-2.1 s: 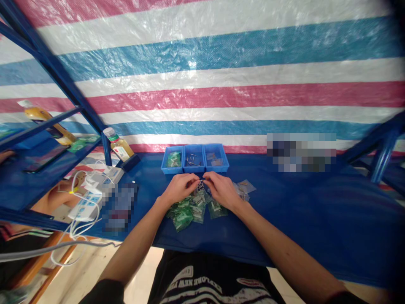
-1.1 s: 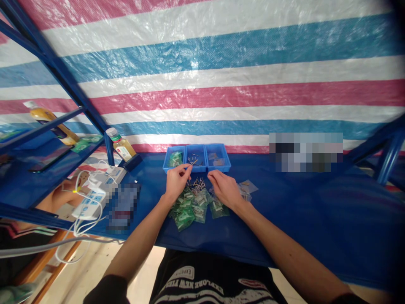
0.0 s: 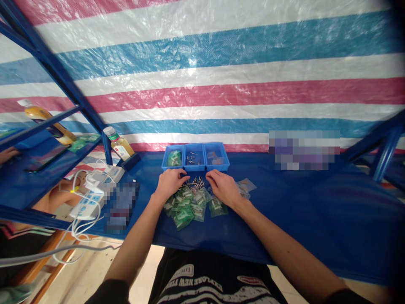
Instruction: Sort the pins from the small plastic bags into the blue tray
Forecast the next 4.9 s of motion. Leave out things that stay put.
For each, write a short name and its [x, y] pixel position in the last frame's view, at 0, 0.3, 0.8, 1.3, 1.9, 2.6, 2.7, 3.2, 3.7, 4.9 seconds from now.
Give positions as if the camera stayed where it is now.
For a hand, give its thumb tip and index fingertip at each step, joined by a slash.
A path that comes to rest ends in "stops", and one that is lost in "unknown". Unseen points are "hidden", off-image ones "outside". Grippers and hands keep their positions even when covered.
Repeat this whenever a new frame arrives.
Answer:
left hand: [189, 177]/[186, 175] [188, 179]/[186, 177] [188, 179]/[188, 177] [189, 178]/[190, 176] [190, 179]/[191, 177] [199, 182]/[200, 180] stops

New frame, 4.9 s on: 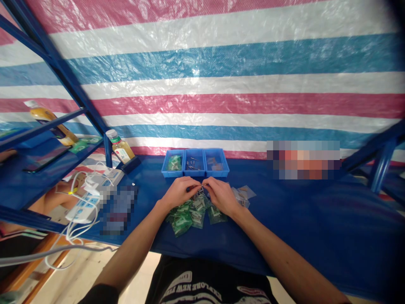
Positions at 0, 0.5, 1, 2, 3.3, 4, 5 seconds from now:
small clear plastic bag of pins: hidden hidden hidden hidden [215, 190] [205, 189] [205, 187]
small metal pin: [201, 186] [201, 185] [202, 183] [190, 173] hidden hidden hidden
left hand: [200, 188]/[201, 189] [200, 187]/[200, 187] [199, 186]/[199, 186] [190, 174]/[190, 175] [197, 185]/[197, 186] [204, 191]/[202, 195] [203, 191]/[203, 190]
right hand: [206, 186]/[202, 187] [206, 187]/[202, 186] [206, 185]/[203, 182] [210, 182]/[207, 182] [216, 195]/[218, 188] [206, 190]/[208, 187] [204, 191]/[209, 194]

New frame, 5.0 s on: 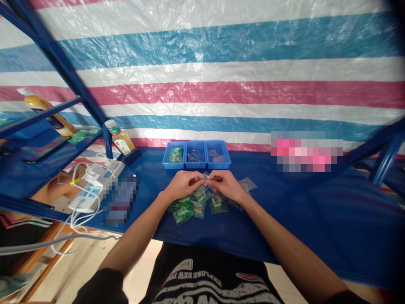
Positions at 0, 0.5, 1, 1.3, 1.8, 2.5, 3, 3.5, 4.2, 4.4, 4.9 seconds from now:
left hand: [204, 182]/[204, 181] [203, 180]/[202, 182] [202, 180]/[202, 179] [203, 181]/[204, 179] [203, 181]/[200, 183] [203, 182]/[198, 184] [200, 182]/[198, 185] [198, 184]/[196, 186] [201, 185]/[199, 188] [202, 182]/[202, 183] [203, 180]/[200, 184]

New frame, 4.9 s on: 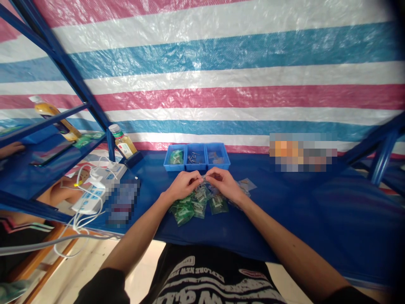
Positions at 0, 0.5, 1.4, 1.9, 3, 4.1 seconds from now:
small clear plastic bag of pins: [204, 180] [205, 177] [215, 190] hidden hidden hidden
left hand: [203, 180]/[200, 185] [204, 181]/[201, 184] [197, 180]/[199, 177] [196, 178]/[196, 174] [196, 180]/[197, 175] [199, 176]/[199, 177]
right hand: [205, 178]/[207, 180] [208, 175]/[212, 168] [216, 172]/[210, 168] [209, 182]/[205, 184] [209, 181]/[205, 183] [206, 182]/[203, 180]

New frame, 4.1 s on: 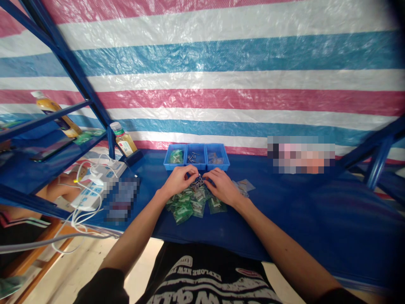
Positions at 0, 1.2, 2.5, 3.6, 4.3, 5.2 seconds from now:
small metal pin: hidden [202, 177] [203, 177] [203, 177] [203, 178] [192, 164]
left hand: [198, 175]/[198, 176] [199, 178]/[200, 180] [201, 179]/[201, 181] [200, 179]/[198, 182] [202, 180]/[202, 183] [193, 167]/[193, 167]
right hand: [205, 182]/[202, 180] [206, 179]/[203, 180] [208, 178]/[204, 178] [209, 177]/[206, 179] [206, 179]/[203, 182] [210, 175]/[207, 176]

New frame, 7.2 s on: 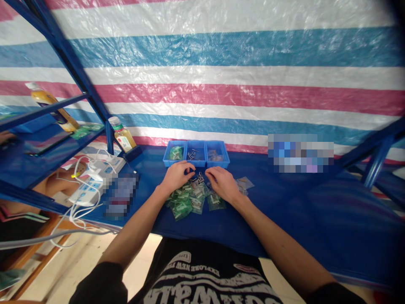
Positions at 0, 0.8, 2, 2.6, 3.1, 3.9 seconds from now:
left hand: [194, 173]/[195, 171] [191, 175]/[194, 173] [201, 176]/[202, 177] [201, 175]/[202, 176] [202, 177]/[202, 179] [200, 178]/[199, 181]

